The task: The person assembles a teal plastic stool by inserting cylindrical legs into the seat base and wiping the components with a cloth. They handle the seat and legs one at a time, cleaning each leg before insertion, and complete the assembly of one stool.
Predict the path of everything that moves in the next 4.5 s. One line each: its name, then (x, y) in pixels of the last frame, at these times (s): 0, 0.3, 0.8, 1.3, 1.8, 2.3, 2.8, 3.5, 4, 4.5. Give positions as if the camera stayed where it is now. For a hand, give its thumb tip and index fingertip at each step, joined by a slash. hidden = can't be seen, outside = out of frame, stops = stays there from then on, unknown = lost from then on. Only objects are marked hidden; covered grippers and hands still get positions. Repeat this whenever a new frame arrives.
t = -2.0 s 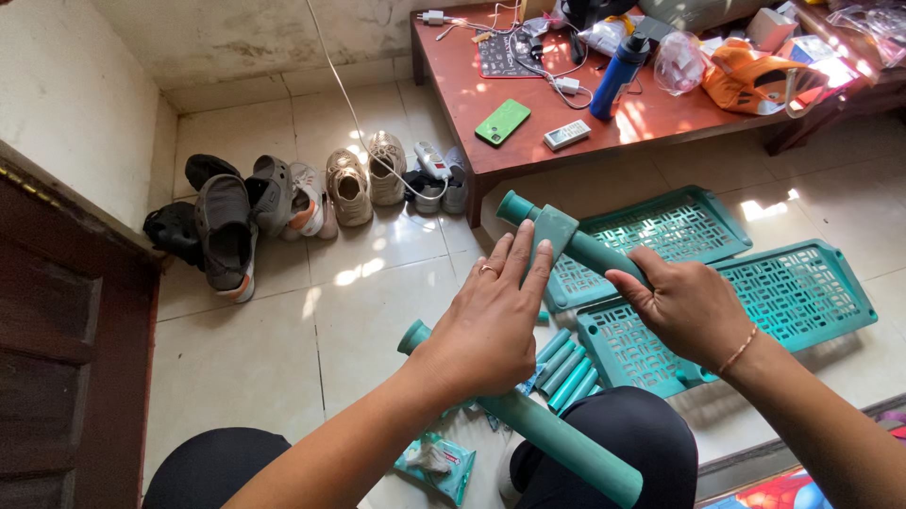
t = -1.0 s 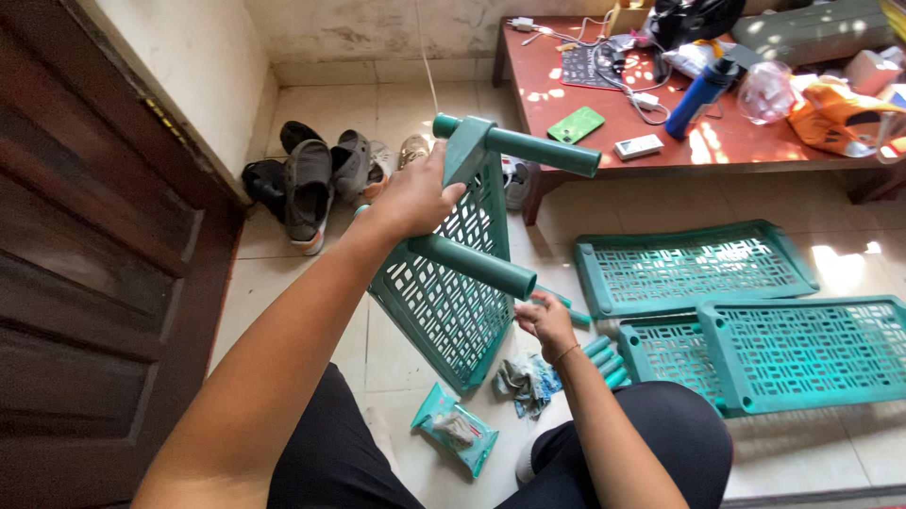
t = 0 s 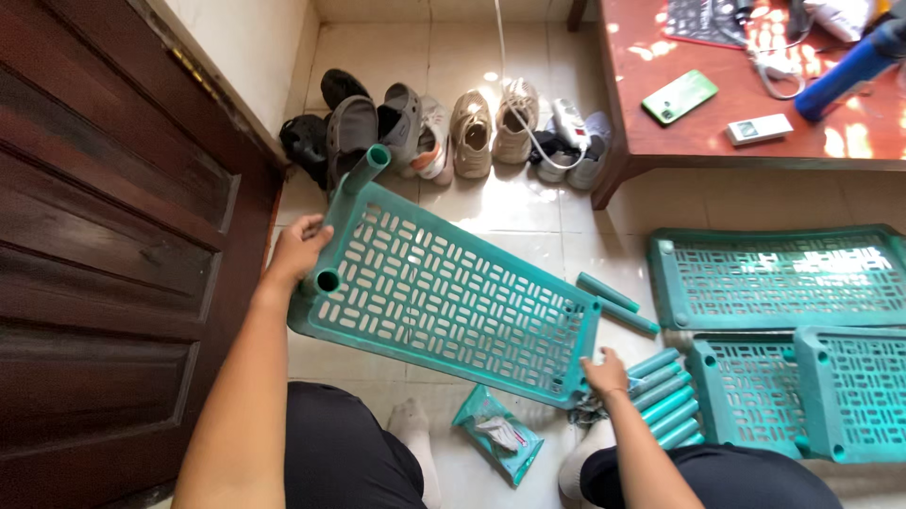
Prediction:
teal perforated plastic panel: (450, 301) (447, 301) (460, 315) (444, 311) (436, 302) (436, 299) (432, 308) stops
teal cylindrical leg: (364, 171) (336, 206) (342, 238) (307, 244) (302, 242) (303, 244) (308, 236) (304, 247) stops
teal cylindrical leg: (630, 317) (630, 317) (630, 317) (630, 317) (630, 317) (630, 317) (630, 317) (630, 317) (598, 312) (592, 287)
blue-stained white cloth: (586, 413) (586, 413) (586, 413) (586, 413) (586, 413) (586, 413) (599, 375) (620, 307) (618, 322) (594, 339)
left hand: (333, 228)/(324, 214) (329, 254)/(327, 253) (343, 291)/(341, 282) (331, 289)/(308, 289) (328, 280)/(299, 278) (327, 276)/(311, 287) (387, 267)/(372, 268) (553, 359)/(550, 357) (544, 337)/(545, 339) (571, 314)/(568, 318)
right hand: (578, 354)/(603, 343) (593, 336)/(614, 332) (586, 322)/(598, 333) (575, 309)/(589, 307) (573, 320)/(580, 314) (577, 323)/(576, 315) (577, 382)/(589, 375) (623, 328)/(626, 304) (615, 329)/(628, 315) (593, 299)/(604, 295)

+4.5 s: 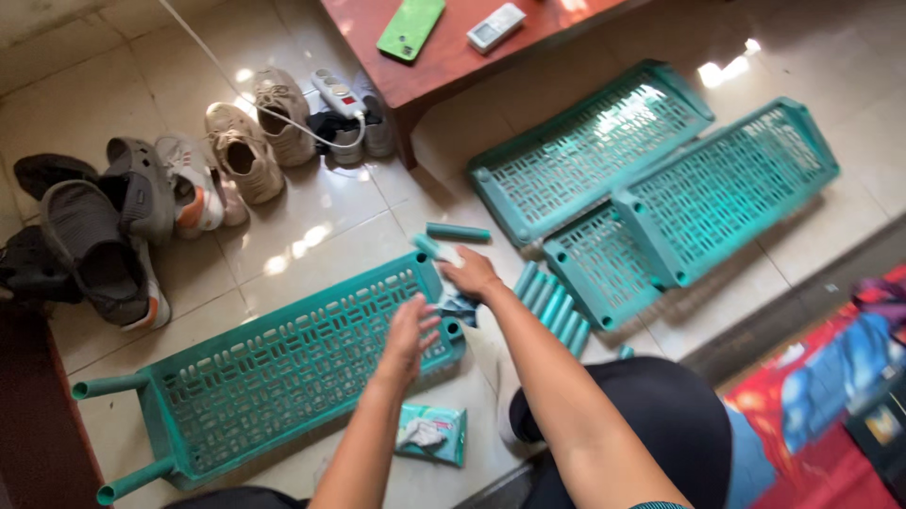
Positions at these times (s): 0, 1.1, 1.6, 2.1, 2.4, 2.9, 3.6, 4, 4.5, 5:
teal cylindrical leg: (437, 252) (357, 433) (351, 471) (414, 448) (437, 459) (443, 463) (429, 474) (397, 435) (374, 414) (356, 382)
blue-stained white cloth: (459, 303) (438, 447) (454, 458) (476, 382) (461, 349) (479, 324) (470, 340) (463, 338) (508, 314) (515, 334)
left hand: (420, 298)/(426, 298) (353, 411)/(395, 395) (380, 422)/(410, 423) (453, 463)/(399, 391) (466, 469)/(410, 406) (455, 496)/(455, 394) (432, 414)/(434, 377) (378, 392)/(419, 378) (377, 374)/(398, 374) (381, 366)/(384, 358)
right hand: (439, 267)/(452, 253) (410, 423)/(399, 439) (431, 422)/(416, 460) (444, 389)/(434, 377) (421, 401)/(429, 363) (456, 332)/(452, 353) (433, 363)/(433, 355) (455, 327)/(438, 350) (493, 332)/(509, 306) (456, 400)/(455, 398)

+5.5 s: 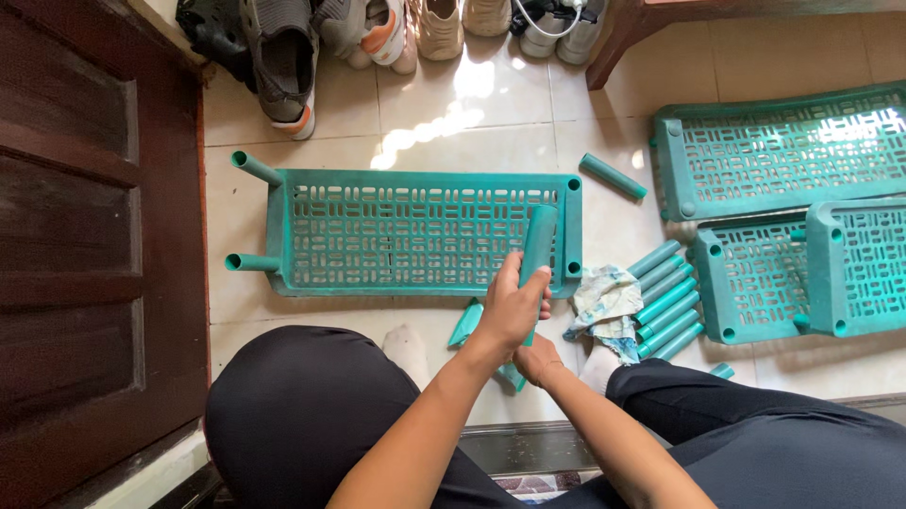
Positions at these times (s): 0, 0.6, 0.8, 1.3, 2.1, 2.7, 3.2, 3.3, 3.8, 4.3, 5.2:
teal cylindrical leg: (535, 266) (579, 321) (576, 332) (564, 312) (544, 276) (529, 264) (523, 258) stops
teal wet wipes pack: (488, 344) (488, 344) (488, 344) (488, 344) (488, 344) (488, 344) (483, 316) (483, 313) (478, 308) (477, 303) (480, 318)
crumpled used white wipe: (558, 361) (642, 351) (640, 377) (628, 345) (582, 333) (562, 328) stops
left hand: (548, 270)/(545, 266) (617, 346)/(604, 331) (625, 362)/(605, 343) (602, 341)/(582, 327) (566, 292)/(547, 282) (551, 276)/(535, 268) (546, 264)/(529, 262) (546, 264)/(529, 259) (541, 263)/(527, 259) stops
right hand: (517, 356)/(512, 348) (641, 332)/(643, 330) (644, 354)/(641, 352) (627, 312)/(626, 324) (585, 359)/(572, 329) (509, 353)/(512, 342) (507, 348)/(516, 335) (498, 342)/(506, 325) (506, 306)/(487, 301) (515, 285)/(501, 297) (506, 294)/(482, 297)

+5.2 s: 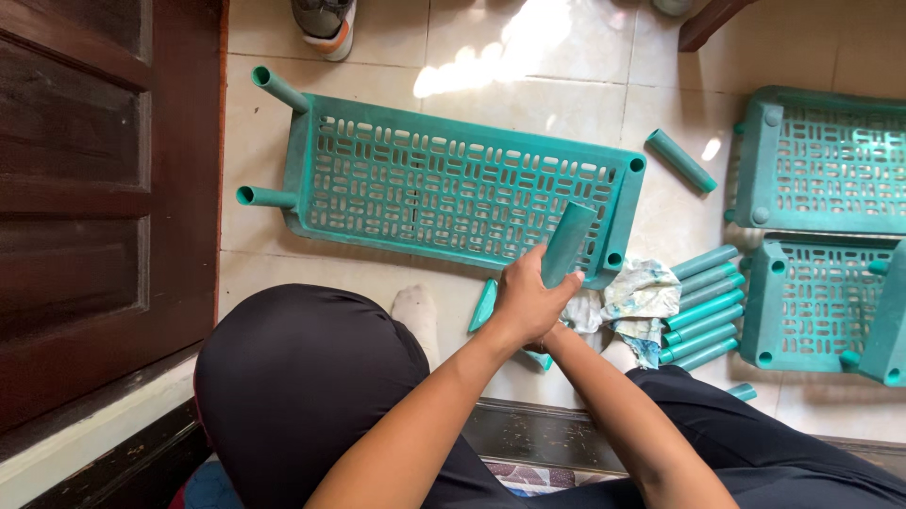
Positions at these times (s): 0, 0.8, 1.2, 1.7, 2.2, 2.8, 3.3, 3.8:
teal cylindrical leg: (561, 254) (565, 258) (564, 258) (565, 263) (574, 269) (581, 273) stops
teal wet wipes pack: (503, 325) (501, 314) (498, 312) (503, 319) (524, 363) (506, 335) (506, 332) (512, 347)
left hand: (579, 275)/(562, 257) (582, 279)/(560, 259) (581, 281)/(560, 271) (579, 285)/(557, 266) (585, 296)/(564, 277) (590, 299)/(568, 277) stops
right hand: (531, 273)/(504, 269) (500, 309)/(507, 279) (496, 315)/(502, 287) (502, 325)/(510, 292) (526, 353)/(535, 334) (521, 346)/(522, 325) (510, 318)/(516, 294) (518, 350)/(521, 325)

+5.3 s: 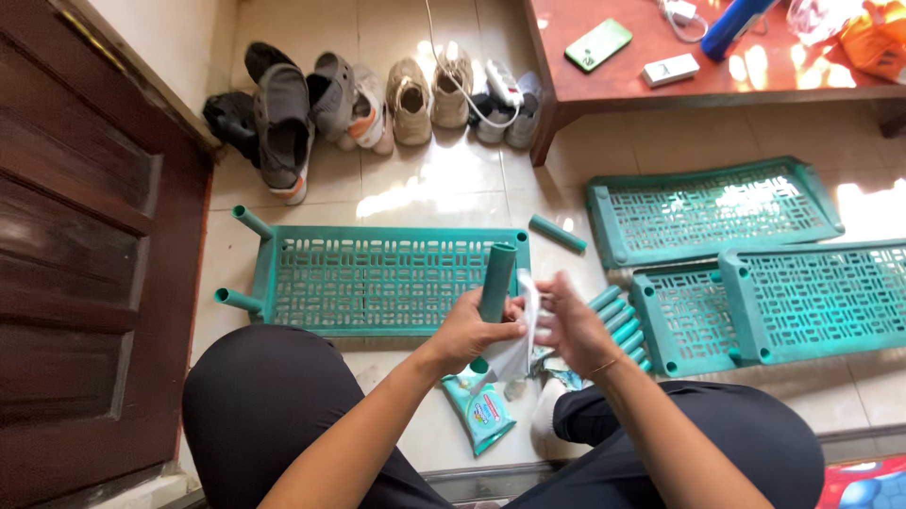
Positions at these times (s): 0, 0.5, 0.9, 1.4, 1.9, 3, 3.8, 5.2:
teal cylindrical leg: (493, 300) (485, 309) (490, 287) (500, 311) (529, 286) (537, 288) (542, 277) (508, 293)
fresh white wet wipe: (515, 336) (561, 332) (579, 298) (507, 248) (539, 251) (538, 268) (537, 280) (539, 336)
left hand: (525, 331)/(511, 314) (523, 331)/(506, 317) (521, 301)/(510, 291) (527, 316)/(527, 303) (537, 325)/(525, 303) (533, 317)/(520, 291) (548, 331)/(534, 292) (515, 237)/(542, 205)
right hand: (560, 281)/(527, 292) (584, 284)/(569, 299) (625, 257)/(600, 260) (514, 279)/(490, 263) (532, 247)/(538, 236) (531, 247)/(531, 250) (526, 247)/(527, 270) (521, 324)/(510, 320)

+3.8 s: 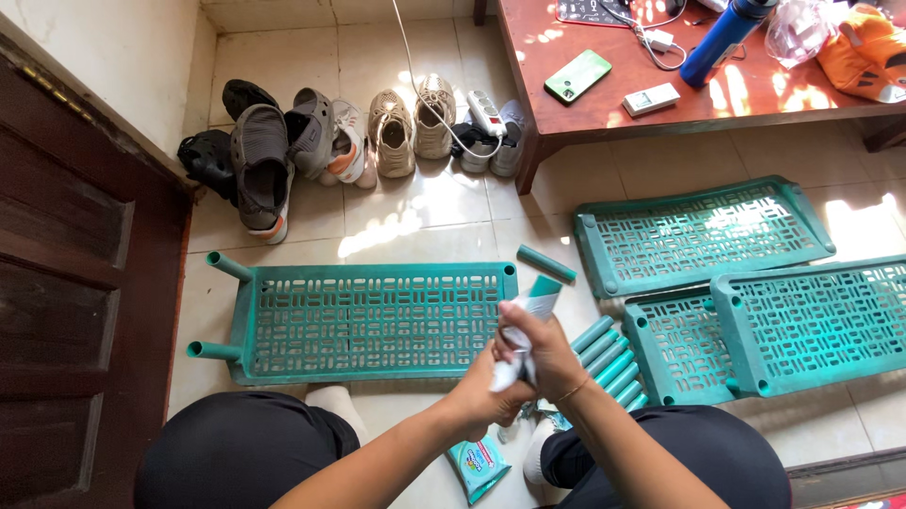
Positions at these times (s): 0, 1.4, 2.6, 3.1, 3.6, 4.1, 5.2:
teal cylindrical leg: (525, 336) (485, 368) (469, 352) (478, 321) (480, 325) (486, 327) (513, 366)
fresh white wet wipe: (518, 344) (520, 414) (505, 404) (503, 355) (516, 398) (551, 319) (586, 306)
left hand: (534, 394)/(519, 350) (488, 311)/(518, 271) (449, 270)/(472, 242) (502, 319)/(519, 327) (495, 314)/(498, 329) (456, 298)/(489, 308) (521, 387)/(542, 355)
right hand: (506, 309)/(508, 332) (500, 402)/(489, 394) (482, 403)/(476, 396) (493, 361)/(502, 341) (498, 374)/(495, 393) (576, 299)/(541, 307) (635, 261)/(572, 268)

